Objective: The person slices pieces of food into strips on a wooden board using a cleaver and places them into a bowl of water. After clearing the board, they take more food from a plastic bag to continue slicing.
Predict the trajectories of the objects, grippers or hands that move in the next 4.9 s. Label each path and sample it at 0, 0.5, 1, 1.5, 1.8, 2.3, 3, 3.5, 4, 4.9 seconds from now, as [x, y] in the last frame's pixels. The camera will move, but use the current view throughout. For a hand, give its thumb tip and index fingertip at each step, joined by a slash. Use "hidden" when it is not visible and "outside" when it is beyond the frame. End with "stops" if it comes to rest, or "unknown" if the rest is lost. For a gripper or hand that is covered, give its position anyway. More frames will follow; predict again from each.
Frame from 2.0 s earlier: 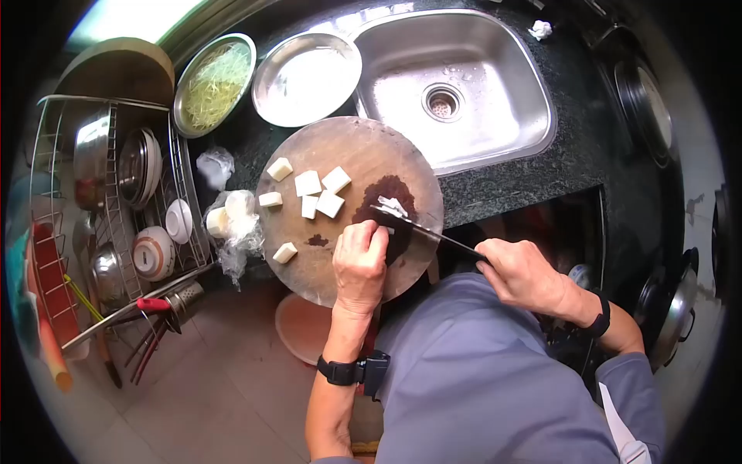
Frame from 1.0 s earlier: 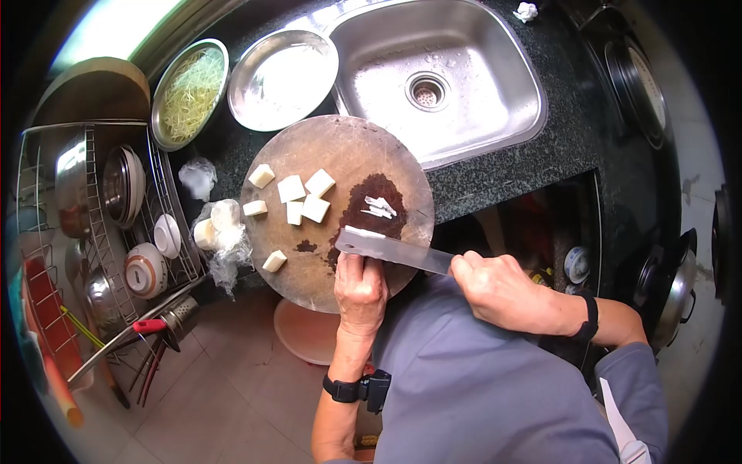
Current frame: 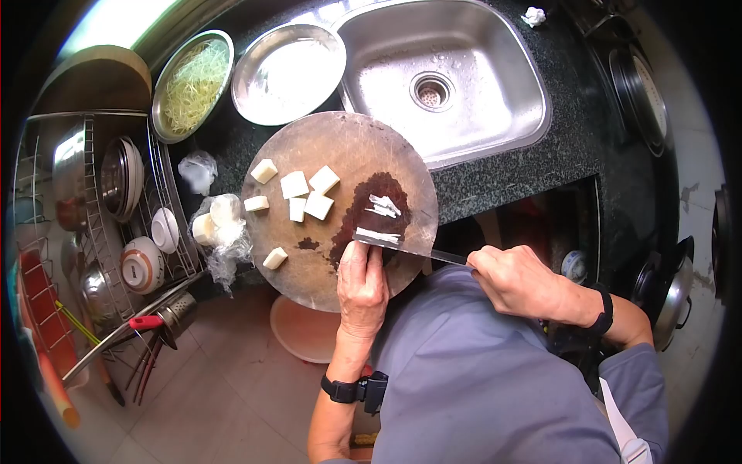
steel cleaver with black handle: [415, 248] [404, 246] [417, 245] [407, 238] [407, 252] [410, 231] [419, 246] [399, 235] [372, 242] [363, 237]
left hand: [374, 261]/[373, 240] [373, 264]/[373, 244] [370, 264]/[373, 242] [337, 271]/[330, 255] [343, 278]/[337, 267] [367, 246]/[369, 232] [379, 267]/[380, 250] [388, 269]/[377, 243] stops
right hand: [484, 274]/[488, 272] [476, 271]/[475, 266] [491, 264]/[498, 263] [469, 264]/[473, 259] [474, 272]/[483, 270] [477, 264]/[472, 252] [496, 259]/[492, 251] [478, 248]/[473, 243] [444, 248]/[441, 242] [430, 240]/[433, 234]

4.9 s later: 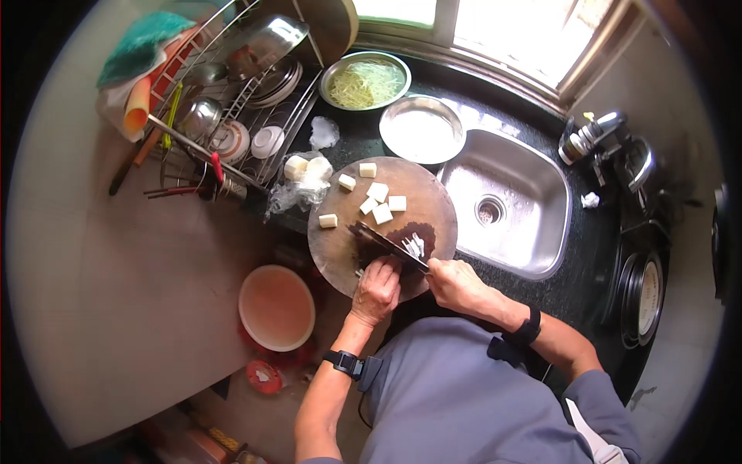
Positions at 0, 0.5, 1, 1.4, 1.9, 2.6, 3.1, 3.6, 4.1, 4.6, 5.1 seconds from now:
steel cleaver with black handle: [397, 249] [400, 255] [400, 249] [394, 252] [408, 245] [415, 251] [436, 236] [434, 231] [440, 251] [460, 250] [441, 266]
left hand: [394, 282]/[399, 264] [394, 283]/[397, 266] [395, 283]/[397, 267] [396, 283]/[396, 267] [365, 284]/[350, 265] [364, 262]/[363, 251] [390, 244]/[396, 231] [393, 240]/[401, 231] [399, 247]/[401, 239] [392, 265]/[383, 250] [405, 256]/[391, 245]
right hand: [432, 281]/[437, 278] [441, 283]/[448, 282] [435, 279]/[444, 278] [432, 278]/[439, 275] [445, 274]/[455, 270] [448, 282]/[455, 276] [465, 270]/[461, 279] [460, 264]/[458, 273] [471, 280]/[467, 289] [487, 284]/[492, 294] [467, 294]/[474, 303]

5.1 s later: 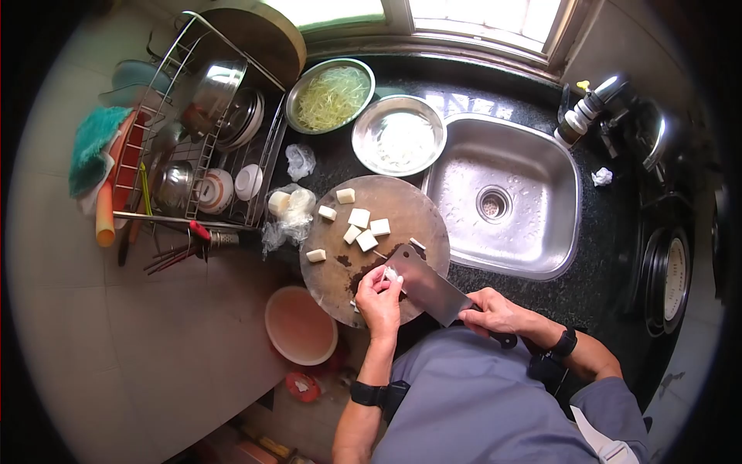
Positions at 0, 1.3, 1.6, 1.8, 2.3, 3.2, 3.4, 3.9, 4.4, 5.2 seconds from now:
steel cleaver with black handle: [431, 289] [460, 257] [446, 279] [447, 282] [442, 286] [430, 257] [434, 211] [458, 183] [471, 202] [449, 246]
left hand: [398, 279]/[383, 268] [379, 256]/[381, 246] [378, 268]/[385, 258] [381, 272]/[387, 265] [396, 283]/[388, 270] [377, 234]/[374, 226] [384, 182]/[383, 174] [391, 143]/[391, 133] [401, 144]/[406, 141] [362, 267]/[360, 257]
right hand: [461, 316]/[470, 324] [489, 290]/[490, 298] [482, 304]/[485, 310] [482, 309]/[487, 318] [475, 314]/[483, 323] [460, 290]/[468, 300] [459, 251]/[466, 264] [471, 224]/[475, 237] [480, 243]/[482, 253] [479, 289]/[476, 288]

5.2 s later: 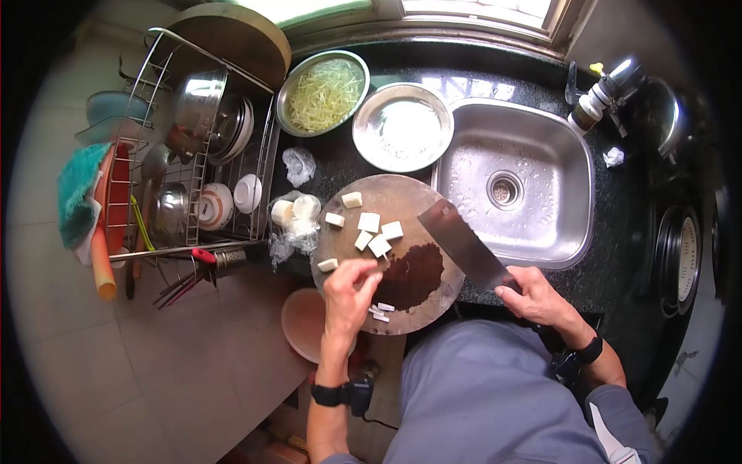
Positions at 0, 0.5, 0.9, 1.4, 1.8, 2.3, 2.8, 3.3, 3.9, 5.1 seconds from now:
steel cleaver with black handle: [466, 247] [451, 269] [459, 272] [461, 266] [466, 263] [465, 264] [445, 267] [418, 296] [393, 293] [392, 288]
small white food slice: hidden hidden [402, 295] [409, 288] [409, 288] [409, 288] [412, 287] stops
left hand: [377, 276]/[375, 266] [386, 313]/[385, 308] [397, 300]/[398, 298] [388, 257]/[382, 262] [388, 210]/[381, 211] [398, 154]/[398, 143] [408, 292]/[408, 280] [411, 306]/[411, 294] stops
right hand: [500, 290]/[497, 289] [487, 307]/[498, 303] [494, 309]/[502, 304] [495, 306]/[506, 302] [497, 301]/[508, 297] [493, 303]/[501, 300] [488, 295]/[481, 281] [469, 309]/[465, 300] [444, 303]/[440, 296] [443, 301]/[440, 293]

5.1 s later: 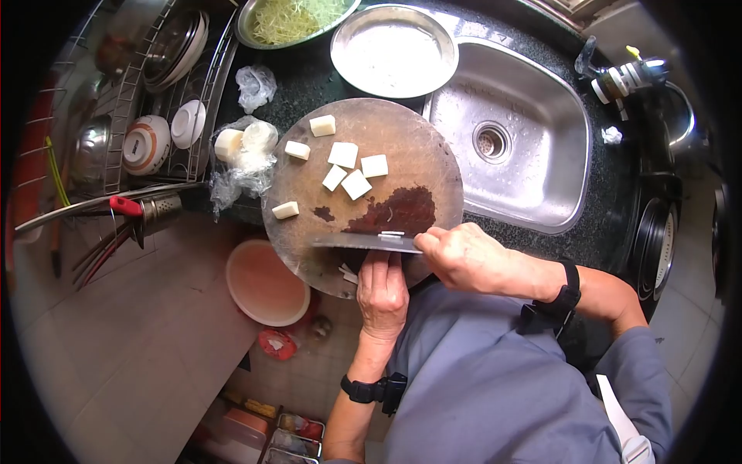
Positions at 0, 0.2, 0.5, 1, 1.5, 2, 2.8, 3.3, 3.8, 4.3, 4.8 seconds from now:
steel cleaver with black handle: [373, 242] [381, 253] [379, 251] [389, 250] [378, 233] [385, 232] [391, 233] [397, 253] [376, 241] [397, 256] [397, 247]
small white food slice: hidden hidden hidden hidden hidden hidden [387, 244] [387, 242] [370, 232] [387, 246] [396, 242]
left hand: [396, 264]/[394, 250] [395, 266]/[393, 253] [396, 268]/[394, 254] [395, 268]/[392, 250] [380, 275]/[378, 260] [356, 272]/[351, 262] [376, 258]/[372, 247] [388, 265]/[388, 253] [390, 267]/[386, 251] [377, 274]/[380, 253] [383, 269]/[381, 254]
right hand: [438, 261]/[436, 251] [451, 267]/[448, 256] [449, 268]/[444, 258] [449, 257]/[451, 253] [439, 248]/[434, 241] [439, 255]/[449, 254] [445, 256]/[454, 252] [466, 267]/[465, 260] [437, 252]/[438, 246] [463, 265]/[468, 263] [464, 261]/[468, 258]

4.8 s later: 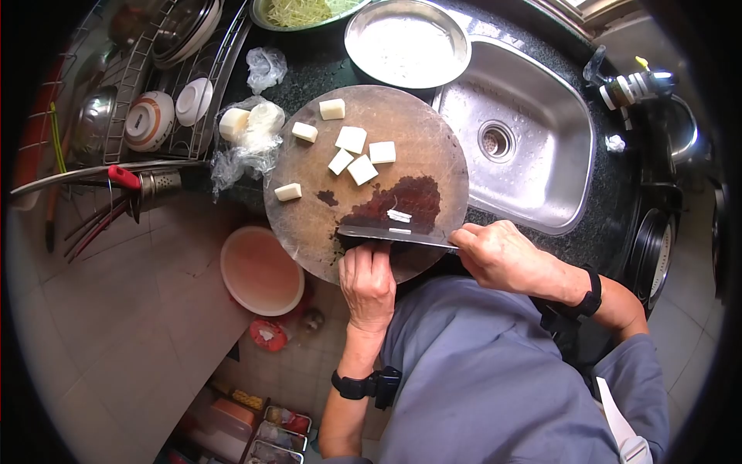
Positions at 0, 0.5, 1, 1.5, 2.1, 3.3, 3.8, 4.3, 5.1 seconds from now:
steel cleaver with black handle: [401, 235] [399, 233] [407, 248] [406, 251] [398, 252] [402, 237] [404, 246] [387, 243] [397, 239]
left hand: [384, 258]/[384, 243] [378, 262]/[383, 242] [384, 267]/[384, 250] [385, 265]/[385, 251] [353, 272]/[346, 257] [371, 247]/[372, 237] [374, 248]/[376, 237] stops
right hand: [467, 253]/[472, 250] [463, 252]/[469, 252] [477, 253]/[462, 241] [478, 263]/[476, 255] [466, 265]/[471, 263] [459, 266]/[454, 254] [465, 275]/[470, 271] [452, 279]/[450, 268] [458, 259]/[465, 257]

